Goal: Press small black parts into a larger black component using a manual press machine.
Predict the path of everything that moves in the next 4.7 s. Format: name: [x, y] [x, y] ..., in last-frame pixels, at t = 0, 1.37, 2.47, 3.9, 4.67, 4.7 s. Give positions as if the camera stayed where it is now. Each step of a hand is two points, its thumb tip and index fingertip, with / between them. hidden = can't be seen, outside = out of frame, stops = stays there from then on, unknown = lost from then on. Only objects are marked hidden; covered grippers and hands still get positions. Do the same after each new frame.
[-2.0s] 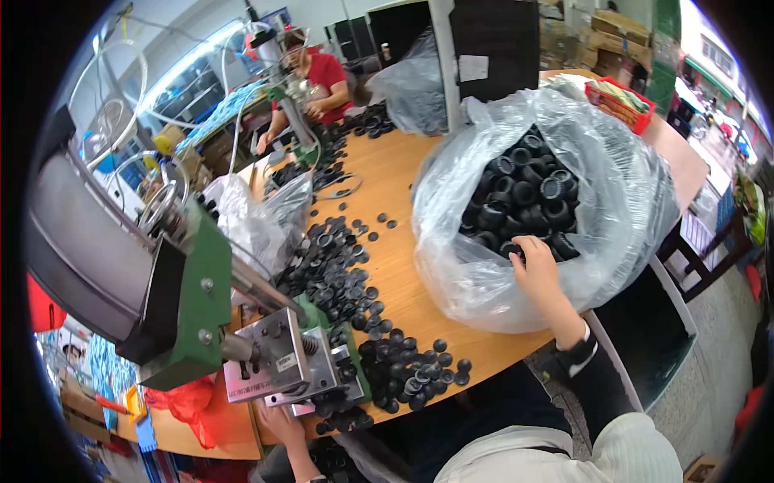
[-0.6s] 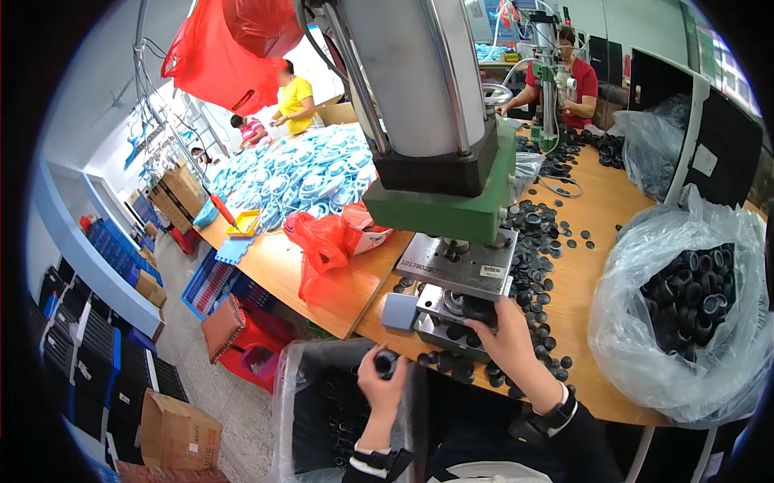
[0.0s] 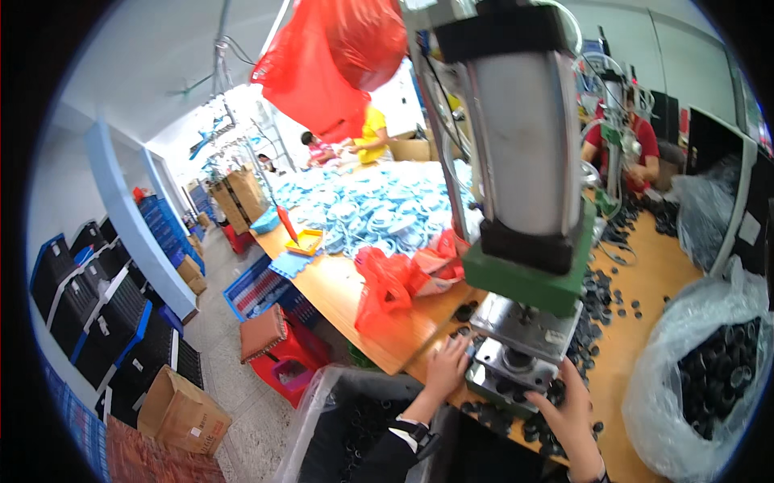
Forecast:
black plastic cap: hidden hidden [653, 413] [519, 356] stops
left hand: [468, 357]/[466, 337] [537, 356]/[521, 326] [520, 361]/[506, 344] [459, 350]/[457, 331] [536, 359]/[520, 343] [533, 362]/[517, 345]
right hand: [532, 397]/[560, 358] [700, 389]/[709, 378] [644, 423]/[664, 400] [625, 433]/[643, 405] [587, 441]/[605, 413] [581, 440]/[599, 412]

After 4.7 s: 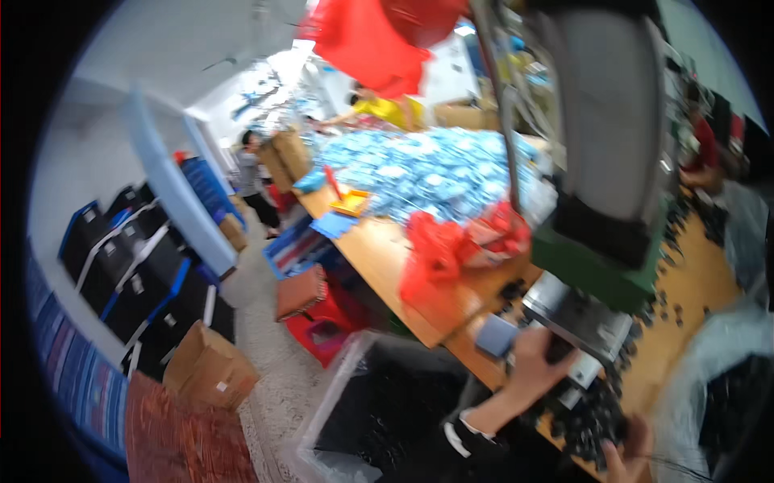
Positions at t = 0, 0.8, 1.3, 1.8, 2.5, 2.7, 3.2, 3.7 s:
black plastic cap: [619, 432] [564, 354] hidden hidden [510, 361] [415, 385] hidden hidden
black plastic cap: hidden hidden [705, 397] [716, 425] [587, 412] [566, 361] [558, 349] [558, 349]
left hand: [576, 354]/[563, 334] [479, 345]/[472, 324] [495, 338]/[499, 325] [517, 334]/[510, 306] [526, 366]/[513, 339] [433, 382]/[417, 373] [494, 342]/[492, 321] [515, 339]/[511, 320]
right hand: [605, 443]/[627, 417] [547, 380]/[582, 342] [696, 412]/[704, 389] [705, 432]/[725, 420] [567, 430]/[605, 394] [553, 373]/[582, 345] [566, 404]/[604, 368] [695, 426]/[704, 415]

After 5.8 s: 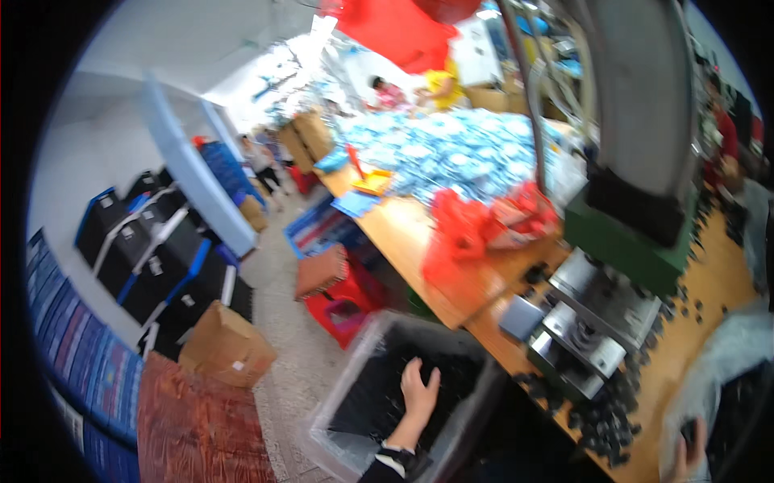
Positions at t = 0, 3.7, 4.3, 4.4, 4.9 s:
black plastic cap: [689, 435] [437, 344] hidden hidden hidden
left hand: [441, 371]/[423, 359] [446, 346]/[435, 333] [504, 315]/[507, 302] [515, 314]/[520, 305] [511, 310]/[506, 282]
right hand: [673, 439]/[687, 415] [575, 352]/[591, 329] [616, 427]/[648, 401] outside/[664, 468] unknown

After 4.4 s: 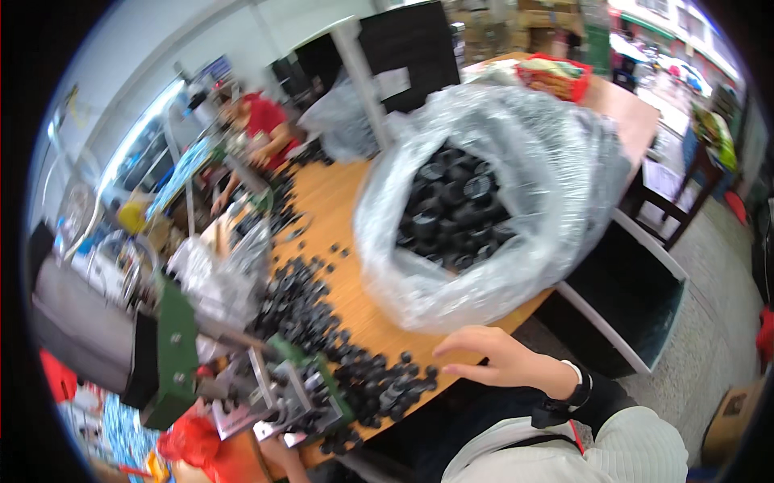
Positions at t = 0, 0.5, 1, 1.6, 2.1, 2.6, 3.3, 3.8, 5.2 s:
black plastic cap: hidden hidden hidden [269, 425] [265, 408] outside hidden hidden hidden
black plastic cap: hidden hidden hidden hidden [371, 346] [277, 418] hidden hidden outside
left hand: [279, 436]/[273, 429] [276, 437]/[252, 432] [283, 456]/[265, 456] [276, 411]/[243, 408] [272, 396]/[256, 395] outside [285, 414]/[273, 400] [280, 370]/[263, 352] outside
right hand: [438, 376]/[426, 356] [750, 376]/[735, 397] [471, 254]/[459, 250] [427, 231]/[410, 210] [379, 368]/[357, 331] [282, 429]/[265, 404] [405, 283]/[405, 263] [435, 262]/[429, 244] [316, 414]/[284, 386]

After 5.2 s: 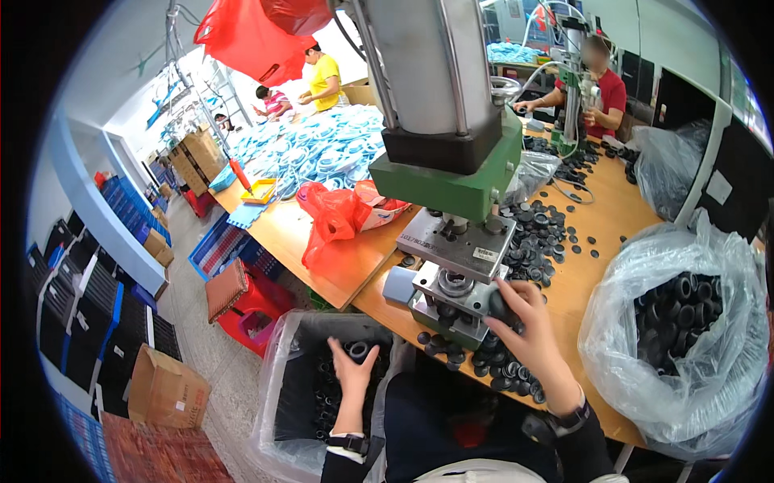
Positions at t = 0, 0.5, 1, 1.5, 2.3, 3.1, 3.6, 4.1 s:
black plastic cap: [503, 305] [467, 286] [464, 280] hidden hidden [443, 273] [349, 341] hidden
black plastic cap: hidden hidden hidden [644, 334] [661, 350] [547, 330] [473, 295] [459, 283]
left hand: [378, 348]/[337, 335] [393, 323]/[380, 306] [419, 284]/[423, 270] [397, 281]/[399, 274] [407, 294]/[410, 279] [467, 264]/[457, 255] [361, 334]/[347, 334] [397, 295]/[393, 281]
right hand: [495, 325]/[507, 283] [458, 300]/[467, 267] [452, 296]/[467, 264] [644, 339]/[648, 326] [656, 356]/[665, 344] [532, 348]/[558, 312] [461, 302]/[479, 277] [448, 288]/[455, 270]

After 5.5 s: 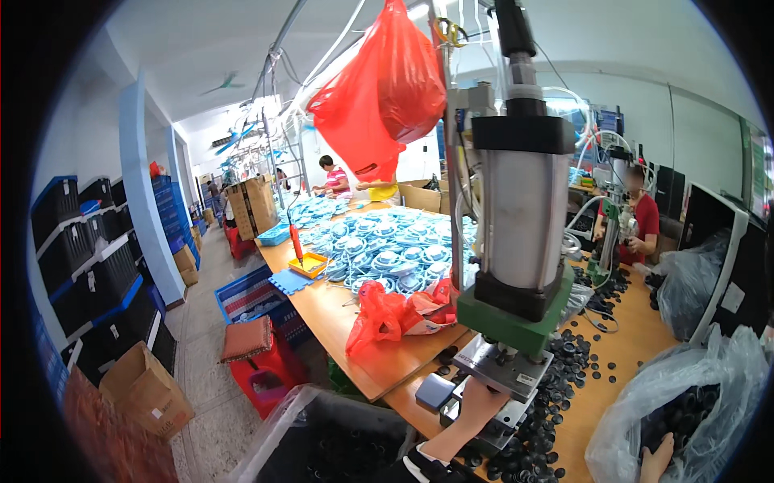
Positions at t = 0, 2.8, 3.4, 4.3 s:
black plastic cap: hidden hidden [568, 450] [490, 395]
left hand: [512, 386]/[502, 368] [502, 402]/[491, 370] [510, 396]/[494, 380] [385, 416]/[370, 403]
right hand: [650, 447]/[664, 435] [639, 442]/[654, 424] [553, 468]/[576, 443] [482, 401]/[492, 386]

